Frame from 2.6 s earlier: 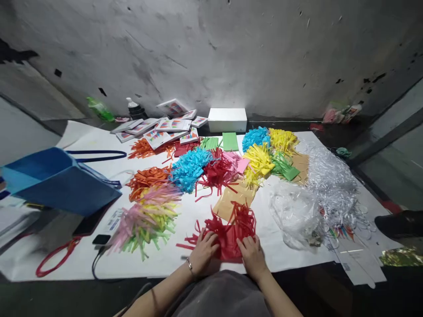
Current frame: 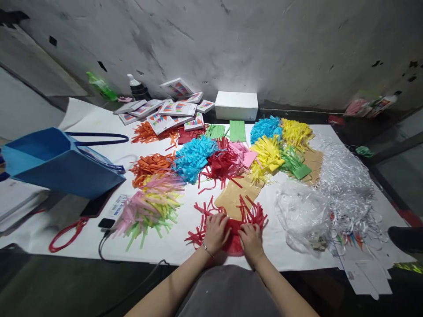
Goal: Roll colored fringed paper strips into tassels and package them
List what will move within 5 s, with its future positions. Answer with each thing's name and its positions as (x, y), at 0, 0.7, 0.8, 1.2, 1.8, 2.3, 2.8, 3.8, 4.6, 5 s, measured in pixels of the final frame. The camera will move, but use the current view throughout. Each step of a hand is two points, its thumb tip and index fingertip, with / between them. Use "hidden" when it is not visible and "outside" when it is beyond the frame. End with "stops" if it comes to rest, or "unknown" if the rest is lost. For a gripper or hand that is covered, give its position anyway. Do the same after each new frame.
left hand: (228, 227)/(229, 221) (229, 230)/(233, 229) (231, 232)/(235, 228) (229, 233)/(231, 234) (230, 227)/(229, 223) (231, 229)/(233, 230) (227, 228)/(227, 229) (231, 229)/(231, 231) stops
right hand: (239, 234)/(236, 233) (241, 233)/(235, 229) (241, 233)/(236, 229) (243, 234)/(241, 233) (240, 232)/(239, 232) (238, 232)/(236, 231) (245, 227)/(244, 228) (235, 230)/(234, 231) (243, 225)/(243, 226) (238, 227)/(238, 226)

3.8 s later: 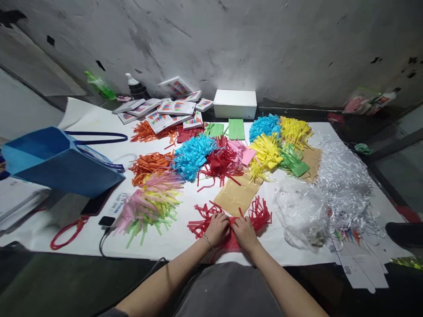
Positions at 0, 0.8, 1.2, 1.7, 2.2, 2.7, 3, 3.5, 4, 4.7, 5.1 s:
red fringed paper tassel: (231, 224) (234, 223) (234, 223) (233, 223) (236, 223) (289, 206) (282, 216) (287, 246) (287, 240) (291, 244) (305, 241)
red fringed paper tassel: (231, 246) (231, 246) (231, 246) (231, 246) (231, 246) (229, 222) (221, 213) stops
left hand: (230, 226)/(230, 228) (228, 223)/(230, 225) (232, 223)/(231, 227) (231, 227)/(231, 227) (235, 232)/(236, 231) (229, 232)/(232, 224) (247, 230)/(251, 229) (296, 237)/(285, 238) (295, 231)/(287, 232) (292, 213)/(295, 215) (297, 213)/(294, 213)
right hand: (234, 227)/(233, 228) (242, 222)/(242, 223) (237, 224)/(237, 223) (235, 227)/(234, 224) (238, 227)/(234, 228) (308, 207)/(305, 200) (298, 224)/(288, 216) (299, 238)/(292, 234) (294, 235)/(290, 224) (301, 240)/(293, 245) (312, 230)/(304, 232)

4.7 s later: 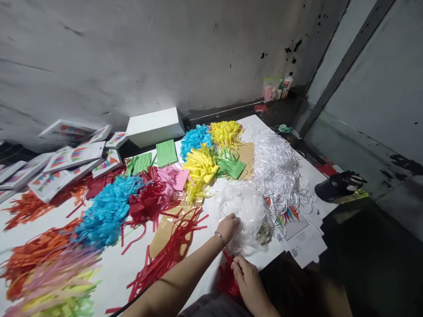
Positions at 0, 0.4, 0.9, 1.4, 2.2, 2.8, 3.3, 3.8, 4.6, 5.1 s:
red fringed paper tassel: (227, 275) (238, 263) (206, 281) (194, 292) (194, 288) (193, 290) (187, 302) (107, 281) (56, 293) (56, 293)
red fringed paper tassel: (168, 255) (168, 255) (168, 255) (168, 255) (168, 255) (168, 255) (168, 255) (168, 255) (182, 277) (186, 284)
left hand: (238, 224)/(241, 225) (229, 232)/(230, 230) (176, 287)/(180, 281) outside outside outside outside outside (162, 315)/(162, 292) (159, 299)/(160, 277)
right hand: (235, 263)/(232, 271) (241, 246)/(237, 251) (184, 284)/(186, 297) outside outside (164, 314)/outside outside (163, 298)/(160, 284) (180, 282)/(171, 280) (187, 294)/(179, 284)

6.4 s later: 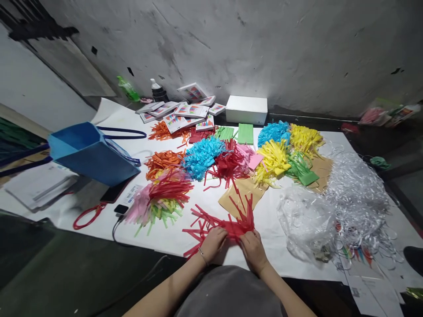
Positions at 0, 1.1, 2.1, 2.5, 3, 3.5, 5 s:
left hand: (226, 236)/(228, 237) (225, 225)/(223, 228) (227, 235)/(231, 232) (221, 229)/(222, 231) (226, 230)/(227, 226) (224, 236)/(225, 237) (226, 238)/(227, 240)
right hand: (241, 240)/(238, 239) (247, 229)/(246, 216) (233, 235)/(229, 232) (239, 229)/(239, 232) (233, 230)/(233, 231) (240, 238)/(236, 236) (233, 240)/(232, 240)

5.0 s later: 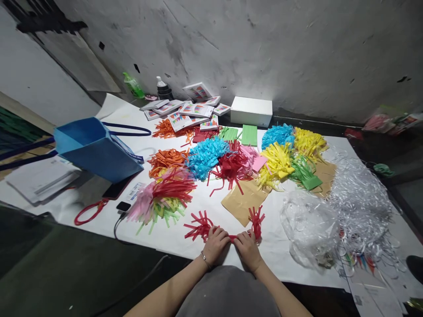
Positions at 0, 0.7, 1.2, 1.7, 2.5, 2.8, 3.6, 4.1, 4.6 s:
red fringed paper tassel: (233, 238) (233, 237) (233, 237) (234, 237) (238, 248) (253, 247) (289, 262) (305, 262) (265, 248)
left hand: (229, 240)/(230, 242) (230, 237)/(229, 239) (229, 235)/(230, 238) (231, 236)/(231, 239) (248, 233)/(244, 237) (263, 230)/(259, 233) (300, 224)/(300, 226) (305, 228)/(302, 228) (263, 233)/(261, 232)
right hand: (236, 242)/(235, 243) (237, 236)/(237, 237) (240, 237)/(238, 238) (242, 232)/(241, 234) (251, 234)/(246, 233) (264, 234)/(259, 228) (302, 255)/(296, 263) (317, 250)/(307, 250) (266, 235)/(261, 243)

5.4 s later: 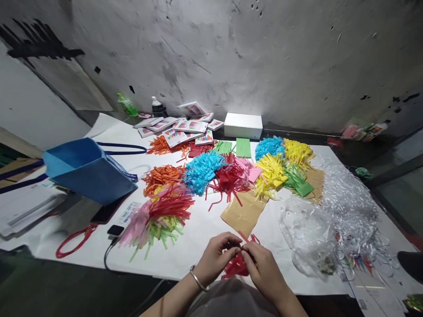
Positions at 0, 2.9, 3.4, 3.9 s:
red fringed paper tassel: (237, 262) hidden (169, 204) (169, 204)
right hand: (245, 252)/(241, 258) (328, 259)/(323, 257) unknown

